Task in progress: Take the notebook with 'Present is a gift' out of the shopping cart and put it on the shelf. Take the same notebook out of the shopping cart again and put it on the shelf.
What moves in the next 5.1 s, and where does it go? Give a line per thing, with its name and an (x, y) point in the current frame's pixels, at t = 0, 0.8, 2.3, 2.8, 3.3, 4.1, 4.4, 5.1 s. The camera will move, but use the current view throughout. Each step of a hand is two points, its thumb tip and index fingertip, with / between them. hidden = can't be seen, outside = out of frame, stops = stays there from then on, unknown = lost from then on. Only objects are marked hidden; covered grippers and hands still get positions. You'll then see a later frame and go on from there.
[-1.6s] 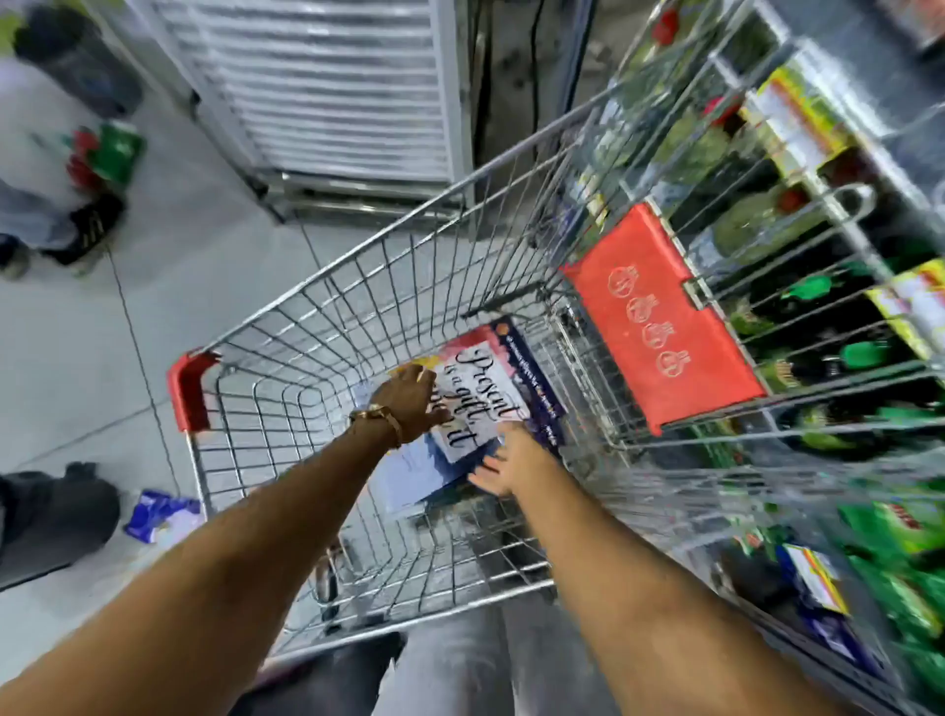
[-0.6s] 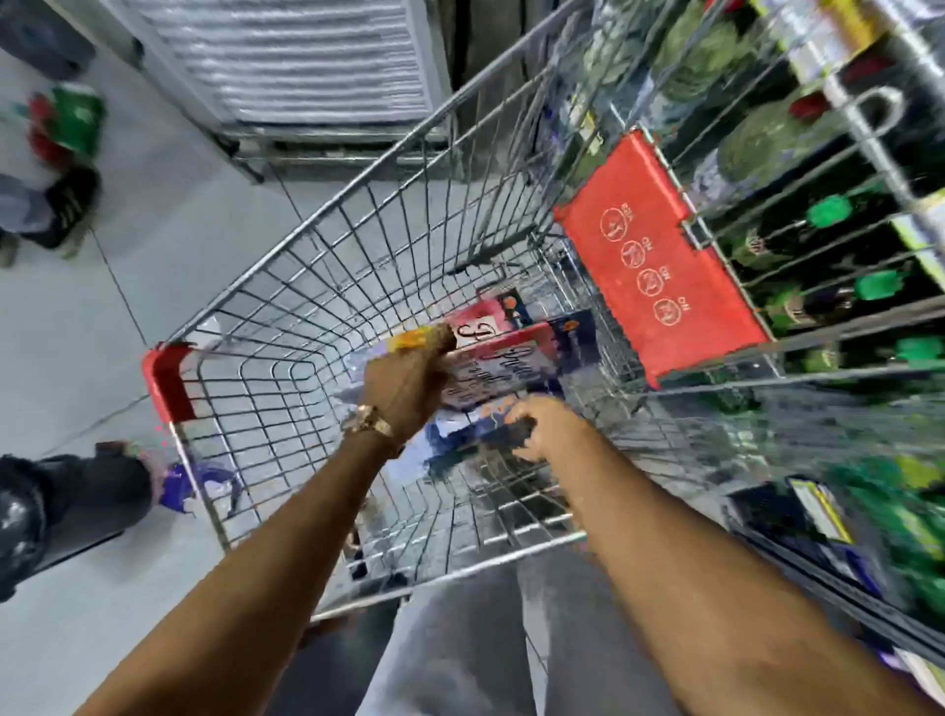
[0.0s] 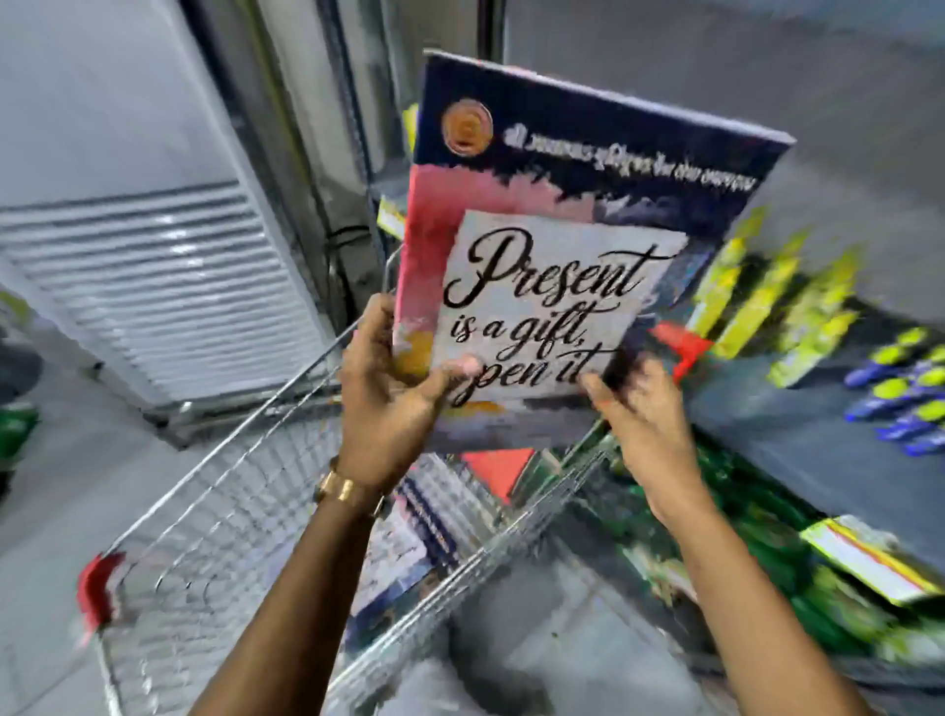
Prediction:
'Present is a gift' notebook: (558, 273) outside hidden hidden hidden hidden hidden outside
'Present is a gift' notebook: (391, 554) (391, 554) (391, 554) (391, 554) (355, 561) (451, 393) (634, 156) outside
left hand: (473, 370)/(436, 326) outside (504, 286)/(495, 230) (345, 547)/(330, 524) (346, 552)/(330, 514) (373, 439)/(354, 433) (528, 272)/(497, 241) outside
right hand: (584, 377)/(593, 356) outside (512, 282)/(527, 238) unknown

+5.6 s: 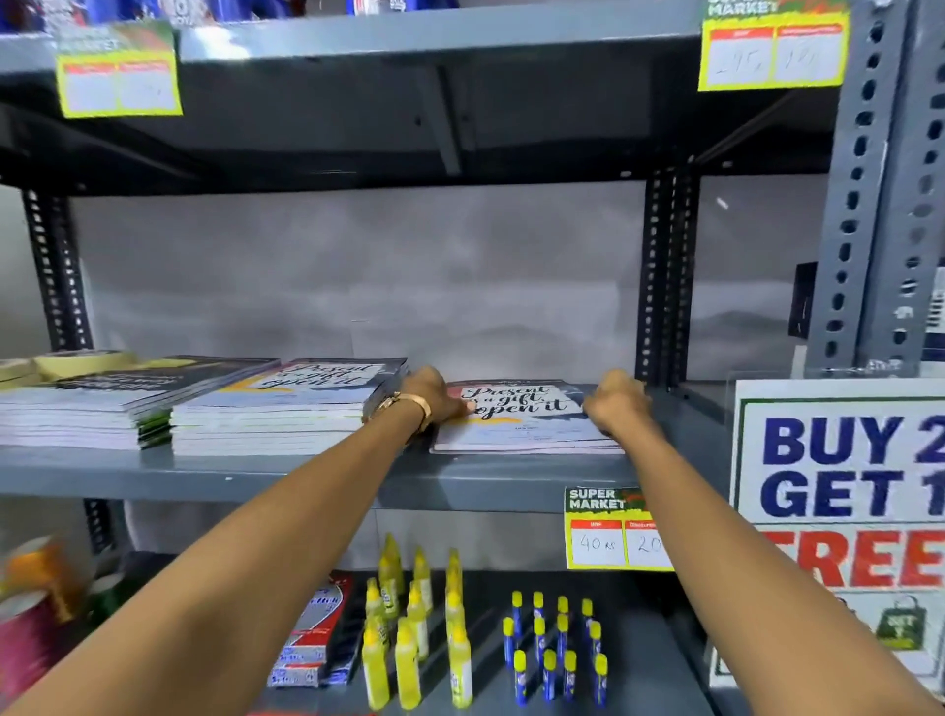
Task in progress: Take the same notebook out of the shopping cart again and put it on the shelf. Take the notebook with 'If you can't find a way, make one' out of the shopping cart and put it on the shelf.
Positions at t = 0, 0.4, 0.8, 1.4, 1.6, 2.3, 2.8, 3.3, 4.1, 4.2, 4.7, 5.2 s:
'Present is a gift' notebook: (520, 410) (523, 413) (524, 411) (512, 428) (512, 428) (512, 428) (512, 428) (512, 428) (512, 428) (512, 428) (512, 428) hidden
'If you can't find a way' sunset notebook: outside outside outside outside outside outside outside outside (385, 421) (466, 368) (514, 390) (519, 413)
left hand: (479, 405)/(449, 412) (467, 460)/(459, 431) (462, 451)/(446, 429) (324, 530)/(325, 480) outside/(161, 675) outside outside outside (326, 412)/(328, 382) (396, 358)/(402, 334) (471, 376)/(447, 372) (477, 440)/(454, 430)
right hand: (591, 400)/(596, 403) (586, 452)/(608, 438) (617, 425)/(622, 413) (340, 514)/(354, 457) outside/(188, 678) outside outside outside (525, 448)/(541, 401) (566, 388)/(577, 355) (574, 384)/(582, 391) (576, 436)/(601, 433)

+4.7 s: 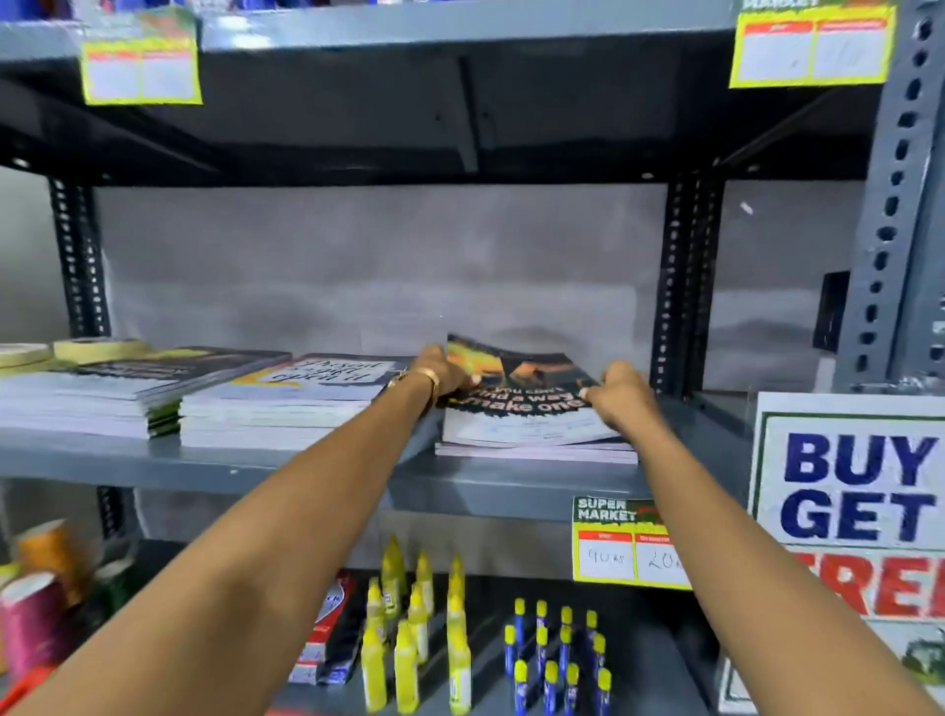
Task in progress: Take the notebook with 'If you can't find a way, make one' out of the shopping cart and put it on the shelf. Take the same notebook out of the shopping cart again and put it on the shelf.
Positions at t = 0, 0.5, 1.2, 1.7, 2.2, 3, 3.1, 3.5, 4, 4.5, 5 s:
'If you can't find a way' sunset notebook: (524, 396) (531, 416) (532, 417) (538, 418) (538, 418) (538, 418) (538, 418) (538, 418) (538, 418) (538, 418) hidden
'If you can't find a way' sunset notebook: hidden hidden hidden hidden hidden outside outside outside (9, 705) (525, 343) (524, 410)
left hand: (481, 380)/(456, 375) (484, 445)/(461, 434) (467, 454)/(448, 435) (234, 675)/(233, 607) outside outside outside outside outside (493, 341)/(484, 314) (486, 423)/(468, 422)
right hand: (587, 392)/(594, 398) (587, 445)/(612, 443) (603, 457)/(624, 437) (265, 637)/(286, 577) outside outside outside outside outside/(344, 658) (597, 343)/(611, 337) (587, 448)/(616, 431)

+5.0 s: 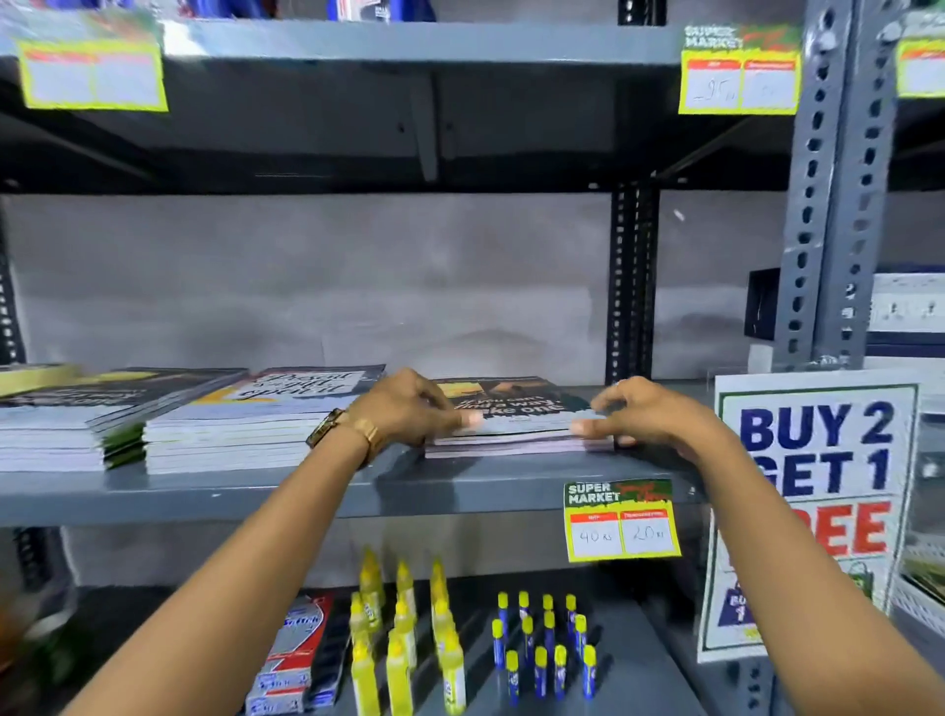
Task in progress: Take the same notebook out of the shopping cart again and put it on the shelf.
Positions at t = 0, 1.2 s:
left hand: (476, 421)/(455, 422) (448, 457)/(426, 427)
right hand: (570, 437)/(591, 420) (613, 440)/(619, 425)

